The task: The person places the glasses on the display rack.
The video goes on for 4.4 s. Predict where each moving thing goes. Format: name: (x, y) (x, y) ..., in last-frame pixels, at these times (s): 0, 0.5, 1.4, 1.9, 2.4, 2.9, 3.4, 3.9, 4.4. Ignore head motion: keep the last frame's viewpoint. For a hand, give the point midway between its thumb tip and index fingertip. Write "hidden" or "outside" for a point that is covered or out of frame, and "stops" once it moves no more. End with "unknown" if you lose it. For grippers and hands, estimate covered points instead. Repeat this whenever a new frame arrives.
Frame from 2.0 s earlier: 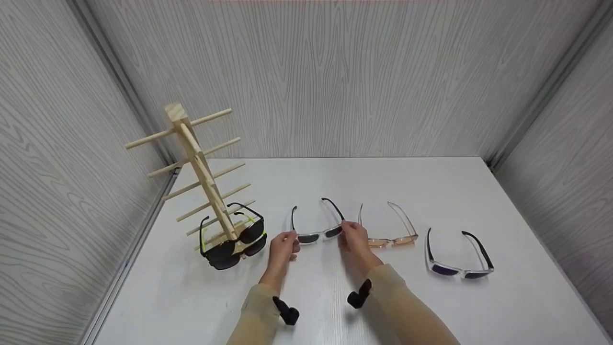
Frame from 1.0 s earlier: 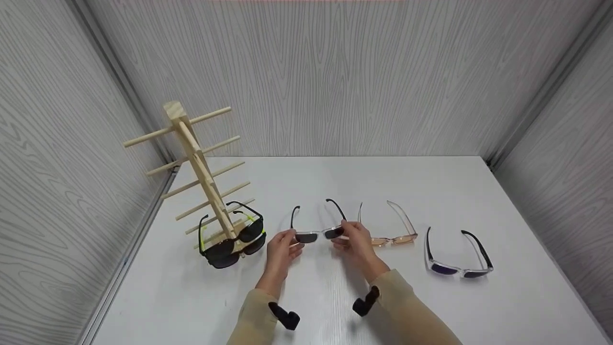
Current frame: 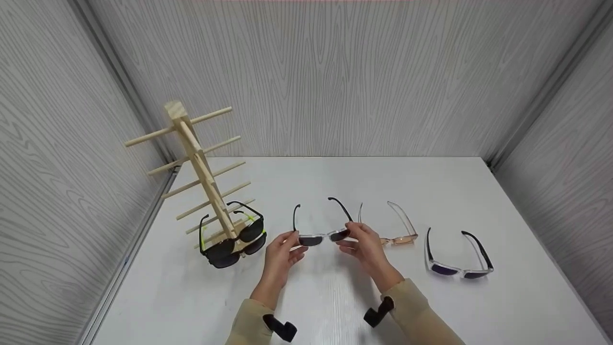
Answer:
clear-framed sunglasses with black arms: (326, 237) (326, 237) (328, 238) (327, 237) (322, 239) (314, 241) (305, 241) (294, 242) (282, 241)
left hand: (293, 228) (293, 228) (292, 228) (290, 229) (285, 231) (274, 234) (266, 237) (255, 240) (244, 241)
right hand: (343, 220) (343, 220) (346, 219) (345, 217) (341, 216) (332, 216) (323, 215) (312, 214) (299, 212)

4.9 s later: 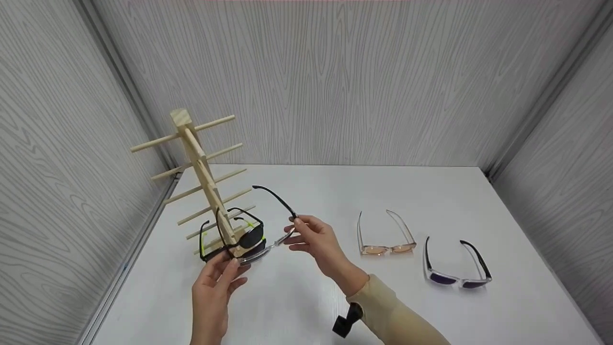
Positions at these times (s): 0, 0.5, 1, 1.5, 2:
clear-framed sunglasses with black arms: (272, 246) (261, 246) (247, 246) (239, 242) (236, 237)
left hand: (231, 250) (220, 248) (208, 246) (199, 242) (194, 238)
right hand: (288, 218) (277, 215) (266, 214) (258, 211) (253, 207)

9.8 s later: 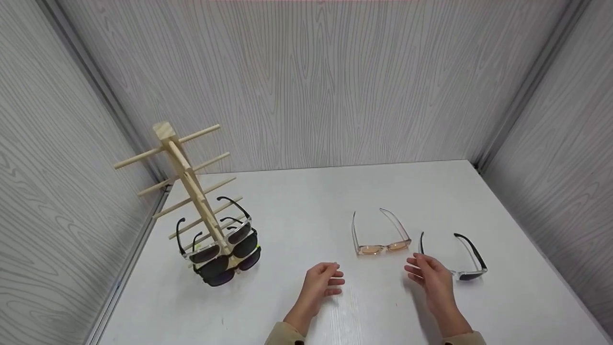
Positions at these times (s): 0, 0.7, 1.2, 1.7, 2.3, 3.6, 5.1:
peach-tinted glasses: (384, 248) (384, 248) (384, 248) (384, 249) (383, 248) (375, 247) (365, 250)
left hand: (334, 259) (345, 250) (347, 244) (352, 241) (354, 239) (346, 236) (332, 239)
right hand: (411, 249) (410, 236) (407, 233) (405, 231) (402, 232) (398, 232) (389, 234)

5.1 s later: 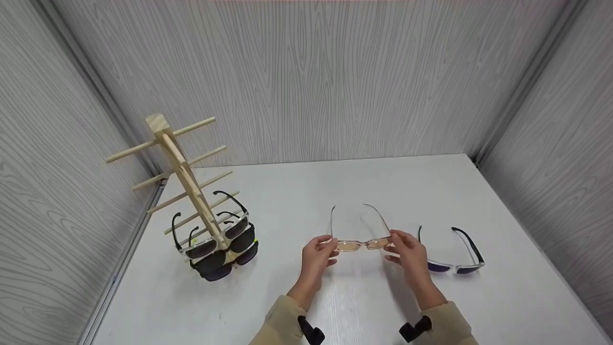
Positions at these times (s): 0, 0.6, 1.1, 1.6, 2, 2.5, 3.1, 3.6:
peach-tinted glasses: (363, 244) (356, 247) (352, 246) (346, 241) (342, 238) (337, 235) (326, 230) (315, 227)
left hand: (330, 233) (323, 235) (317, 235) (310, 232) (304, 231) (296, 229) (284, 227) (271, 226)
right hand: (387, 228) (380, 228) (375, 225) (369, 220) (365, 216) (360, 212) (348, 203) (337, 198)

